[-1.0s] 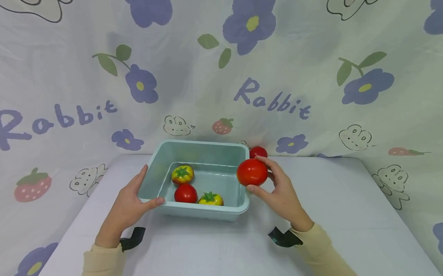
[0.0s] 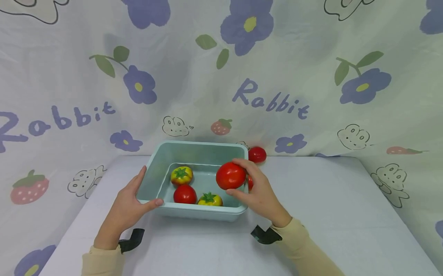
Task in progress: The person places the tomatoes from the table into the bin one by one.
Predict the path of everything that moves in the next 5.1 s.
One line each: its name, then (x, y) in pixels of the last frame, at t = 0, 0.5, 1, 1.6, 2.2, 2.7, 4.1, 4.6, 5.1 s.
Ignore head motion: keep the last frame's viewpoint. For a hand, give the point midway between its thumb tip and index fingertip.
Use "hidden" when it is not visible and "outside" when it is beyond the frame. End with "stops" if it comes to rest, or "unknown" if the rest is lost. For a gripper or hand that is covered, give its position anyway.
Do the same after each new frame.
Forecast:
orange-red tomato: (251, 183) (251, 183) (251, 183) (251, 183) (251, 183) (251, 183) (254, 179) (255, 175) (259, 166)
right hand: (221, 177) (222, 177) (232, 171) (245, 162) (250, 159) (250, 163) (241, 176) (244, 174) (250, 164)

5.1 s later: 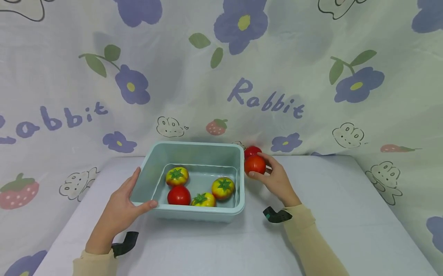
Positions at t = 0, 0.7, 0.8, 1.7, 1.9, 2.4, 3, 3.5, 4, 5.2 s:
orange-red tomato: (255, 166) (257, 159) (256, 159) (241, 169) (237, 171) (229, 178) (225, 185) (217, 202) stops
right hand: (246, 164) (250, 157) (249, 156) (233, 167) (229, 170) (220, 177) (216, 183) (220, 182) (233, 169) (246, 147)

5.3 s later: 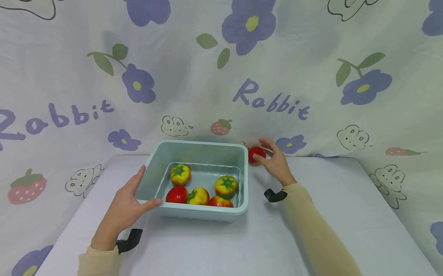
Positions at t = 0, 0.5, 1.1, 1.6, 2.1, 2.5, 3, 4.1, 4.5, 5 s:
deep red tomato: (257, 155) (257, 155) (256, 153) (256, 154) (257, 153) (258, 153) (260, 153) (250, 150) (237, 157) (224, 164)
right hand: (250, 148) (248, 149) (247, 152) (246, 154) (248, 153) (248, 153) (251, 151) (242, 149) (228, 155) (214, 163)

